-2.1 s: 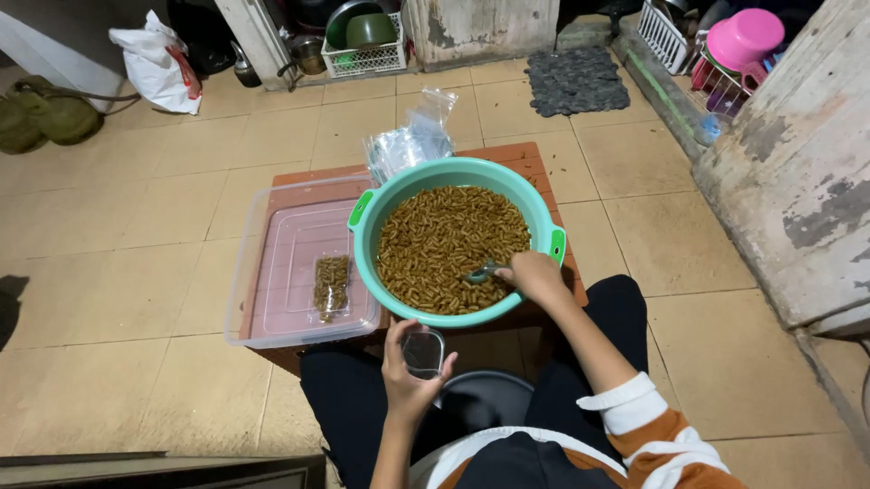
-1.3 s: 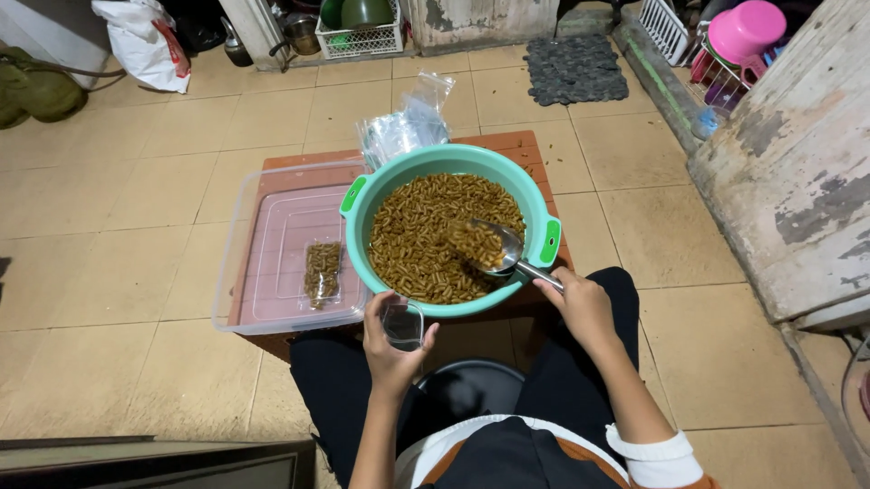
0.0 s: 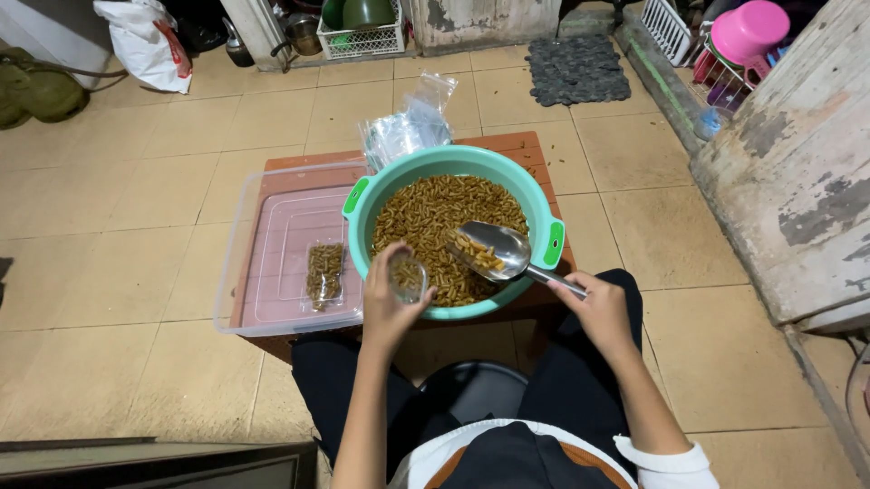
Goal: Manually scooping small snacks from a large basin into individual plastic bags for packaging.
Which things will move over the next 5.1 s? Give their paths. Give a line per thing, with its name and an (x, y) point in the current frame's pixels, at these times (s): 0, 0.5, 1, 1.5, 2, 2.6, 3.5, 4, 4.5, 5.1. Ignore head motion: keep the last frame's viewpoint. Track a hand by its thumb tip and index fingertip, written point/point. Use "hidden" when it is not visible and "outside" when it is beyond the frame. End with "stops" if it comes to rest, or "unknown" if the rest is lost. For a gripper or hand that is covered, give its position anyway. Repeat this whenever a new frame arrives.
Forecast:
metal scoop: (507, 257) (500, 230) (500, 213) (508, 198) (492, 249) (502, 230) (500, 213) (484, 245) stops
small clear plastic bag: (408, 278) (435, 243) (441, 234) (433, 234) (423, 251) (417, 242) (430, 248) (421, 257) (427, 252) (433, 246)
left hand: (434, 290)/(403, 242) (447, 260)/(428, 201) (456, 253)/(437, 193) (457, 249)/(431, 196) (450, 255)/(409, 214) (442, 248)/(401, 207) (453, 248)/(411, 211) (449, 257)/(402, 224) (451, 253)/(405, 220) (456, 247)/(413, 212)
right hand: (554, 286)/(561, 289) (564, 254)/(576, 257) (564, 218)/(582, 216) (569, 208)/(595, 207) (523, 266)/(541, 267) (546, 255)/(553, 258) (536, 239)/(551, 239) (569, 250)/(563, 246) (538, 270)/(533, 270) (542, 267)/(540, 268)

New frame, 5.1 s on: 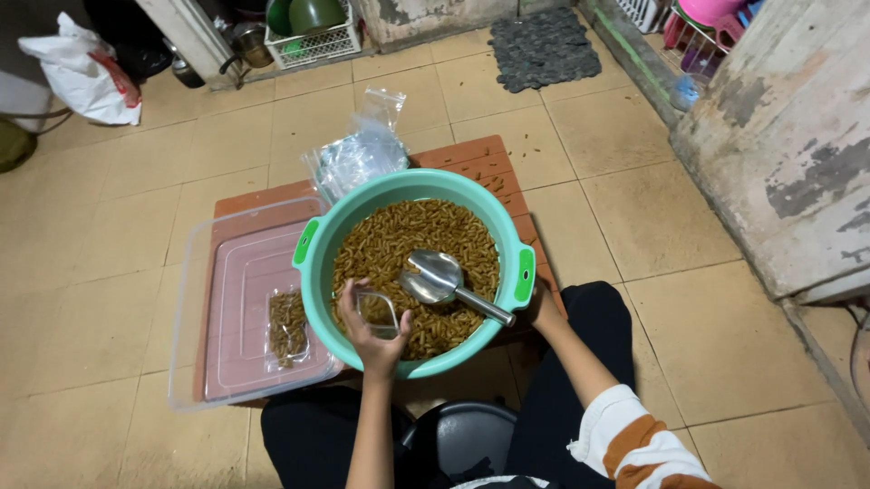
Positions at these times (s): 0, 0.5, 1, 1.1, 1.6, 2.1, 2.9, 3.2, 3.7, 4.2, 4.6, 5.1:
metal scoop: (446, 283) (446, 283) (446, 283) (446, 283) (446, 283) (446, 283) (446, 283) (446, 283) (446, 283) (446, 283) (432, 289) (427, 265)
small clear plastic bag: (377, 314) (374, 327) (376, 329) (379, 326) (381, 329) (381, 329) (377, 331) (378, 330) (384, 326) (382, 326) (367, 333) (345, 272)
left hand: (405, 308)/(348, 280) (403, 321)/(345, 293) (403, 324)/(347, 293) (408, 326)/(350, 292) (410, 330)/(355, 293) (410, 328)/(354, 293) (409, 332)/(354, 296) (410, 333)/(355, 296) (417, 331)/(361, 293) (413, 328)/(356, 294) (401, 327)/(340, 304) (368, 282)/(317, 243)
right hand: (514, 294)/(512, 294) (526, 292)/(527, 293) (525, 270)/(529, 260) (448, 302)/(450, 294) (509, 263)/(509, 255) (516, 287)/(514, 283) (523, 257)/(533, 248) (523, 256)/(533, 253) (436, 272)/(422, 277) (440, 279)/(444, 271) (449, 323)/(462, 330) (437, 295)/(450, 294)

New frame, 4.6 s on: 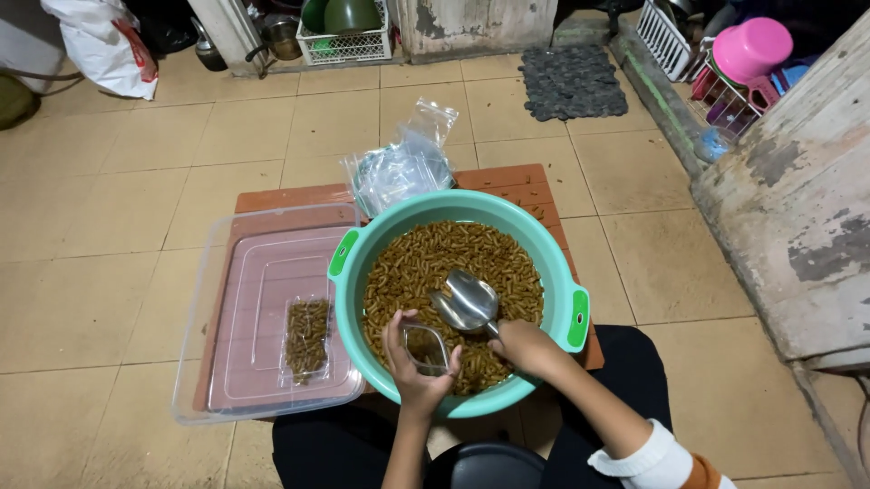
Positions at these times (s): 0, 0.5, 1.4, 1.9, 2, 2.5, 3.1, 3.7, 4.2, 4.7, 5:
metal scoop: (474, 307) (480, 282) (508, 250) (483, 271) (476, 264) (496, 249) (467, 253) (486, 286) (481, 268) (483, 260) (468, 259)
small clear plastic bag: (424, 348) (400, 280) (436, 281) (413, 272) stops
left hand: (458, 345)/(401, 315) (421, 293)/(377, 246) (458, 292)/(431, 241) (434, 280)/(396, 234) (431, 278)/(393, 234) (431, 280)/(394, 235) (430, 289)/(401, 234) (435, 280)/(398, 233) (433, 280)/(397, 234) (429, 284)/(398, 233) (426, 291)/(400, 234)
right hand: (491, 345)/(505, 353) (494, 315)/(502, 315) (549, 271)/(577, 269) (496, 293)/(508, 298) (490, 289)/(502, 296) (529, 270)/(540, 276) (516, 269)/(519, 255) (507, 305)/(518, 304) (499, 296)/(508, 296) (521, 279)/(531, 278) (517, 277)/(523, 265)

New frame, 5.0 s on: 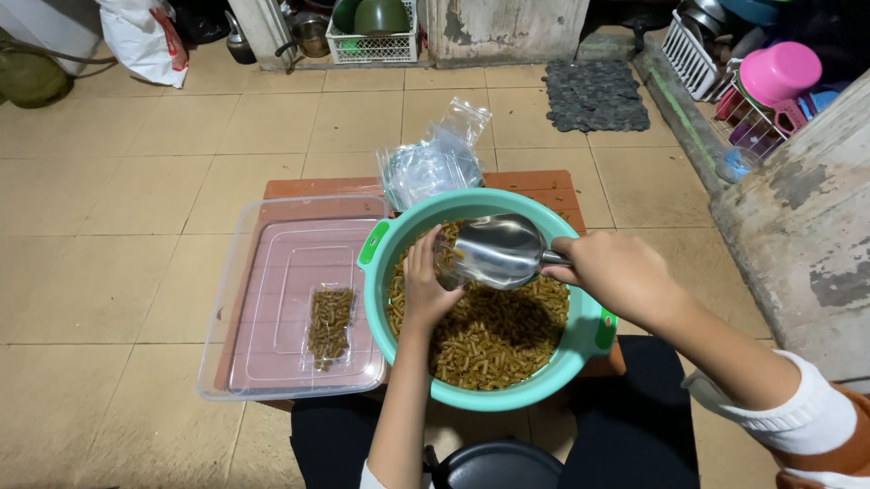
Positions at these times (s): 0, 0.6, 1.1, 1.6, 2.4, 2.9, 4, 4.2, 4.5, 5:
metal scoop: (506, 253) (527, 286) (511, 265) (521, 256) (522, 241) (519, 248) (515, 261) (531, 250) (514, 256) (520, 244)
right hand: (556, 271)/(560, 261) (554, 302)/(566, 297) (531, 289)/(538, 294) (559, 275)/(564, 277) (568, 265)/(576, 254) (564, 270)/(567, 264) (537, 282)/(542, 282) (560, 276)/(563, 274) (556, 272)/(558, 269) (564, 268)/(570, 255)

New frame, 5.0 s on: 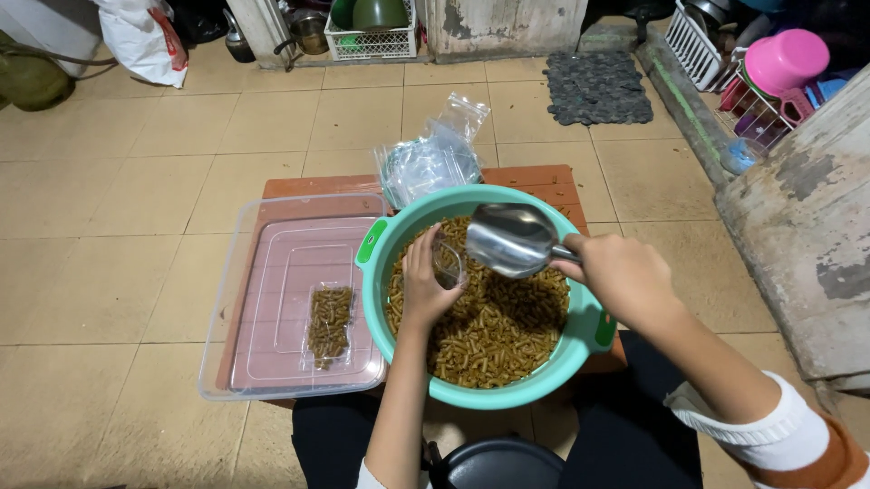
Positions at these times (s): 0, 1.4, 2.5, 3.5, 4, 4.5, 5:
metal scoop: (518, 242) (519, 245) (505, 250) (508, 284) (521, 258) (501, 256) (530, 252)
right hand: (562, 267)/(569, 253) (550, 273)/(556, 270) (559, 275)/(559, 259) (529, 306)/(534, 300) (548, 286)/(549, 275) (548, 283)/(545, 262) (567, 283)/(569, 261)

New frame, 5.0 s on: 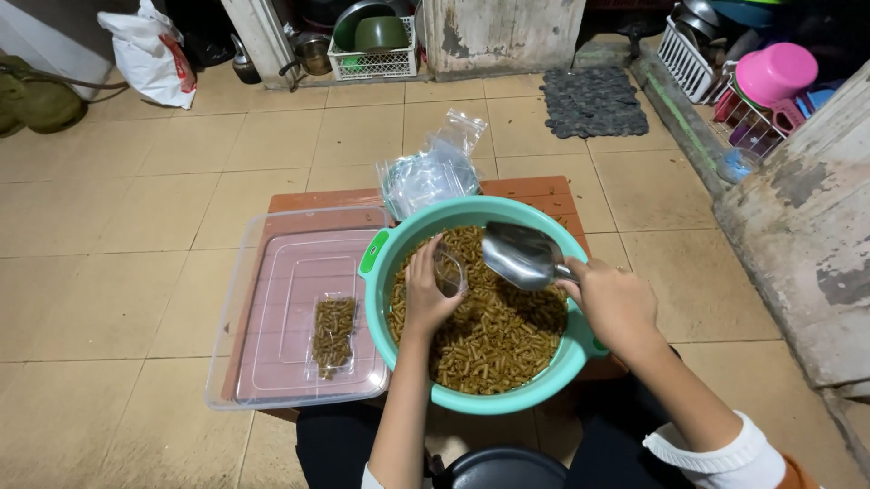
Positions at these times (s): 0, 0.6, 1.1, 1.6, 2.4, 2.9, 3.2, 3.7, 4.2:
metal scoop: (526, 258) (504, 287) (514, 261) (493, 267) (526, 290) (509, 286) (508, 272) (509, 268) (519, 260)
small clear plastic bag: (449, 272) (447, 270) (449, 272) (450, 275) (444, 272) (418, 276) (411, 274) (442, 276) (449, 276)
left hand: (462, 285)/(439, 233) (464, 282)/(439, 233) (464, 283)/(438, 233) (462, 288)/(440, 234) (459, 282)/(435, 234) (424, 262)/(394, 232) (436, 267)/(393, 237) (471, 287)/(437, 238) (475, 286)/(444, 237)
right hand: (563, 288)/(564, 266) (525, 308)/(528, 301) (543, 284)/(547, 271) (542, 291)/(538, 271) (555, 313)/(563, 307) (531, 310)/(534, 303) (534, 303)/(536, 291) (555, 282)/(554, 273) (566, 283)/(565, 268)

